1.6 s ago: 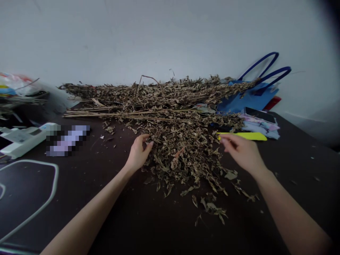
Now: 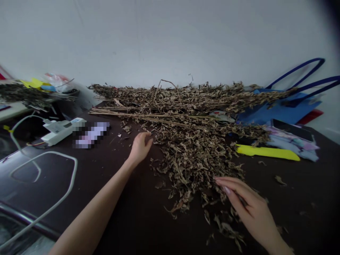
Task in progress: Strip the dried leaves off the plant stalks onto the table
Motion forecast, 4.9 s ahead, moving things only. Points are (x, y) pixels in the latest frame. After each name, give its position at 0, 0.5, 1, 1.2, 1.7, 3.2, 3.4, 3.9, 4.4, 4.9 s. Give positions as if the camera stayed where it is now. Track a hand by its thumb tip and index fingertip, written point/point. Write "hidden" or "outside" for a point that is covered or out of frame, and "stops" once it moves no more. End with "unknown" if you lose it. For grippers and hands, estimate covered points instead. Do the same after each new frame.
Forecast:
left hand: (151, 141)/(152, 136) (154, 142)/(154, 136) (133, 122)/(131, 119) (141, 125)/(140, 123) (163, 159)/(164, 145) (150, 131)/(147, 124) (156, 133)/(155, 129) (155, 128)/(157, 127) (165, 122)/(164, 118) (160, 121)/(161, 121)
right hand: (226, 191)/(217, 182) (215, 213)/(202, 203) (213, 218)/(198, 210) (208, 218)/(197, 210) (201, 222)/(188, 211) (244, 182)/(237, 178) (241, 184)/(234, 180) (236, 188)/(228, 182) stops

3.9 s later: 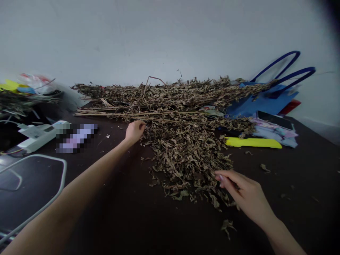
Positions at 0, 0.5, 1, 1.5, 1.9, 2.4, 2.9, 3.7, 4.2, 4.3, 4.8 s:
small bundle of dried stalks: (161, 114) (161, 114) (161, 114) (159, 114) (156, 111) (157, 116) (158, 118) (157, 116) stops
left hand: (144, 126)/(147, 126) (155, 119)/(154, 116) (149, 119)/(151, 119) (142, 114)/(144, 115) (139, 108)/(139, 106) (143, 116)/(142, 111) (144, 124)/(147, 120) (143, 123)/(148, 121) (141, 126)/(143, 123) (142, 126)/(143, 124) (139, 123)/(140, 120)
right hand: (223, 179)/(215, 174) (222, 181)/(214, 176) (223, 181)/(214, 176) (222, 181)/(214, 176) (221, 181)/(213, 176) (220, 180)/(212, 176) (218, 181)/(211, 177) (210, 160)/(202, 159) (172, 123)/(171, 121) (171, 123)/(169, 121) (169, 119)/(170, 119)

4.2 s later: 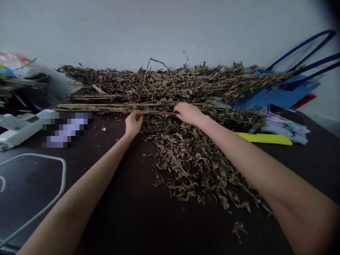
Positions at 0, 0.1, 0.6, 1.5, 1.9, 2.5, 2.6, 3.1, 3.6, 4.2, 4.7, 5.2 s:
long dried stalk with bent leafy tip: hidden hidden hidden hidden (153, 113) (151, 106) (153, 105) (143, 99) (142, 93) (166, 89) (191, 115) (219, 95)

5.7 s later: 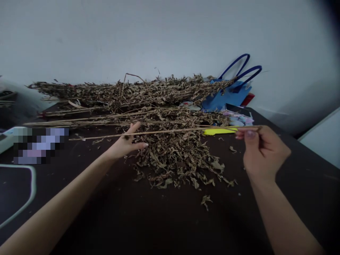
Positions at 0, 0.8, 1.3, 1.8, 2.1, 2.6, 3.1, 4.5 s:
long dried stalk with bent leafy tip: (191, 129) (179, 158) (178, 173) (171, 173) (177, 167) (179, 169) (178, 170) (175, 169)
left hand: (146, 143)/(142, 122) (140, 150)/(145, 152) (152, 160)/(158, 164) (163, 173)/(170, 170) (170, 194)/(177, 193) (158, 171)/(161, 169) (150, 161)/(153, 161) (143, 156)/(144, 152)
right hand: (246, 131)/(237, 130) (255, 157)/(230, 151) (224, 186)/(211, 168) (184, 179)/(175, 170) (191, 175)/(185, 169) (191, 174)/(187, 173) (190, 175)/(186, 171) (184, 173)/(180, 174)

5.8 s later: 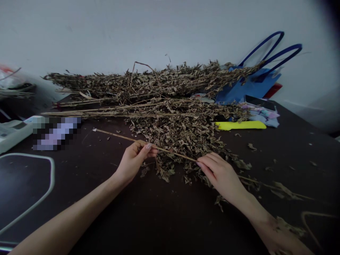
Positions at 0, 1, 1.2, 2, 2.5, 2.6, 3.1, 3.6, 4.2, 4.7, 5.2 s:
long dried stalk with bent leafy tip: (191, 159) (195, 154) (194, 155) (189, 167) (185, 174) (184, 175) (186, 172) (193, 163) (194, 164) (186, 178) (194, 161)
left hand: (152, 146)/(154, 148) (150, 144)/(149, 148) (154, 148)/(155, 150) (170, 166)/(173, 157) (180, 175)/(178, 180) (179, 176)/(177, 182) (177, 174)/(173, 180) (168, 169)/(170, 153) (174, 193)/(177, 194) (175, 175)/(178, 170) (160, 154)/(164, 153)
right hand: (201, 164)/(197, 165) (205, 160)/(201, 160) (203, 161)/(199, 159) (197, 172)/(192, 170) (191, 177)/(186, 177) (191, 177)/(185, 177) (194, 175)/(189, 175) (203, 168)/(197, 167) (203, 169)/(197, 167) (192, 181)/(186, 178) (182, 204)/(179, 205)

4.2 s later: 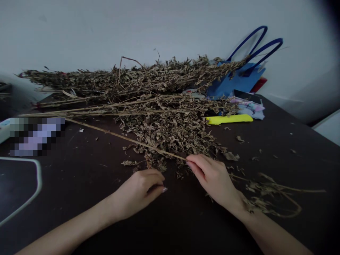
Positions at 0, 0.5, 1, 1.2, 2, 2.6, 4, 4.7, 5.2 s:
long dried stalk with bent leafy tip: (184, 159) (175, 174) (183, 156) (183, 150) (184, 132) (182, 131) (173, 154) (172, 160) (173, 158)
left hand: (164, 189)/(168, 189) (164, 171)/(168, 166) (149, 152)/(153, 151) (143, 147)/(147, 146) (123, 134)/(129, 133) (121, 131)/(125, 130) (166, 147)/(167, 152) (163, 153)/(163, 159) (160, 151)/(162, 154)
right hand: (192, 163)/(187, 162) (182, 176)/(176, 174) (172, 199)/(169, 200) (175, 185)/(175, 187) (207, 145)/(209, 133) (236, 129)/(218, 131) (186, 165)/(181, 160) (187, 164)/(180, 163) (201, 147)/(193, 143)

